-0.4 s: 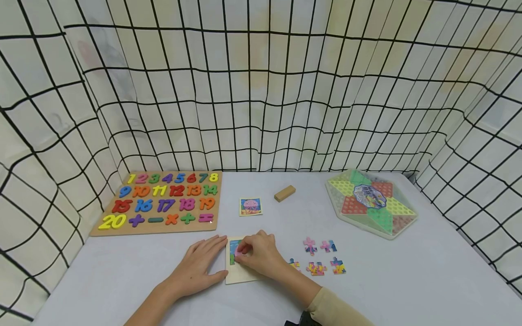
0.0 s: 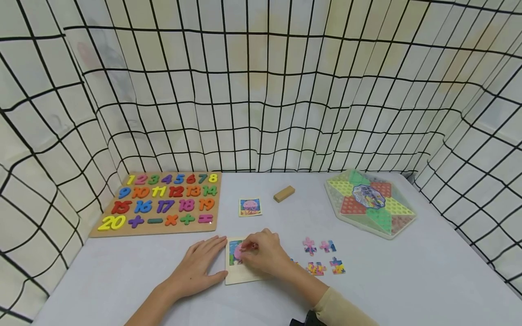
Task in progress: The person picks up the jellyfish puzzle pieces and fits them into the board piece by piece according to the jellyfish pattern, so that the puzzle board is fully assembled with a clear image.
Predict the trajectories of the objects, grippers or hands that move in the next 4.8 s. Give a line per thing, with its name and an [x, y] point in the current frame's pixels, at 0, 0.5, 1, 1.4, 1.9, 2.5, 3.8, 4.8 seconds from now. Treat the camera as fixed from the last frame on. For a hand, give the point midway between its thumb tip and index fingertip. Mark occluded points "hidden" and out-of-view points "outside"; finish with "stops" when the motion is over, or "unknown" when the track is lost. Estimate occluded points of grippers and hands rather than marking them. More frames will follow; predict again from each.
pink jigsaw piece with several tabs: [309, 246] [309, 246] [309, 246] [309, 246] [310, 245] [310, 243] [280, 245] [253, 253]
right hand: [231, 252] [256, 248] [279, 245] [293, 245] [295, 244] [296, 244] [270, 235] [246, 241]

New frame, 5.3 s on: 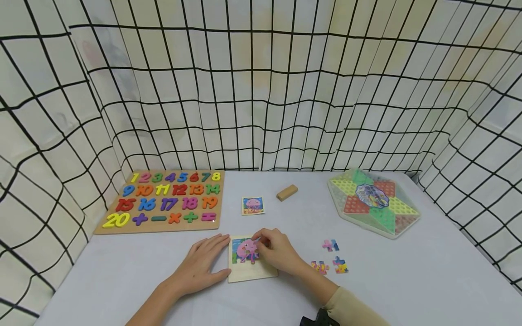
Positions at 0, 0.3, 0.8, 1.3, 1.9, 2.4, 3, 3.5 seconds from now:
right hand: [245, 242] [245, 243] [246, 244] [240, 250] [241, 252] [254, 246] [276, 240] [298, 240]

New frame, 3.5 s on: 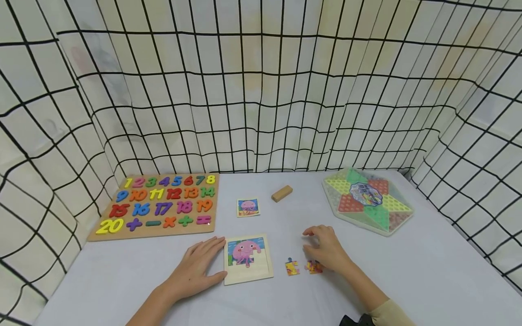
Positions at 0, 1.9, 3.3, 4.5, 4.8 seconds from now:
pink and blue jigsaw piece: hidden [327, 245] [311, 241] [269, 248] [264, 250]
right hand: [293, 240] [314, 245] [300, 237] [258, 244] [253, 246]

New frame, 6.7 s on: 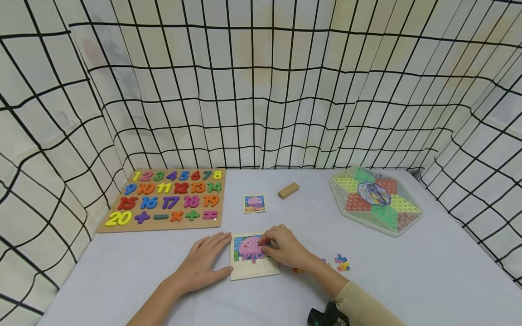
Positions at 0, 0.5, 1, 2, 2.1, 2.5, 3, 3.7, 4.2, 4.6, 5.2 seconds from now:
yellow corner jigsaw piece with blue tab: [298, 269] [298, 269] [298, 269] [298, 269] [298, 269] [299, 263] [299, 264] [299, 265] [297, 265] [289, 262] [268, 262]
right hand: [251, 247] [251, 247] [259, 248] [280, 256] [281, 257] [283, 261] [284, 262] [286, 257] [284, 255] [277, 253] [257, 250]

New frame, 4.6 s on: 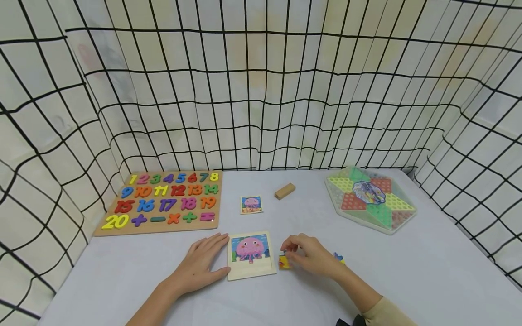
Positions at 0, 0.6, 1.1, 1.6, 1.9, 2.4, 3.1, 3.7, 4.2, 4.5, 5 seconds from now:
yellow corner jigsaw piece with blue tab: [285, 261] [265, 262] [248, 264] [238, 267] stops
right hand: [273, 252] [254, 250] [238, 253] [228, 256] [227, 256] [227, 258] [228, 262] [229, 262] [247, 256] [263, 252] [281, 253]

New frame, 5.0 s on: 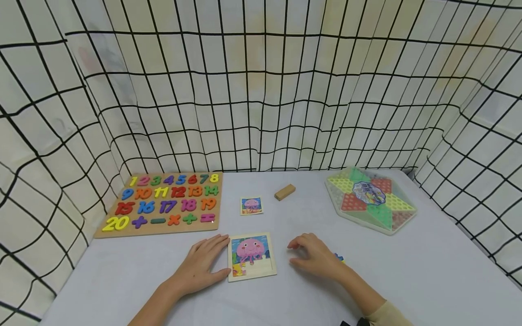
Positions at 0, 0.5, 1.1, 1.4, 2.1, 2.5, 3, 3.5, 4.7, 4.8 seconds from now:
orange, yellow and pink jigsaw piece: [317, 264] [317, 264] [316, 263] [316, 263] [313, 265] [304, 259] [288, 256] [271, 258] [250, 267] [250, 267]
right hand: [281, 254] [294, 257] [301, 263] [302, 264] [299, 258] [291, 253] [275, 248] [259, 250] [239, 259] [238, 259]

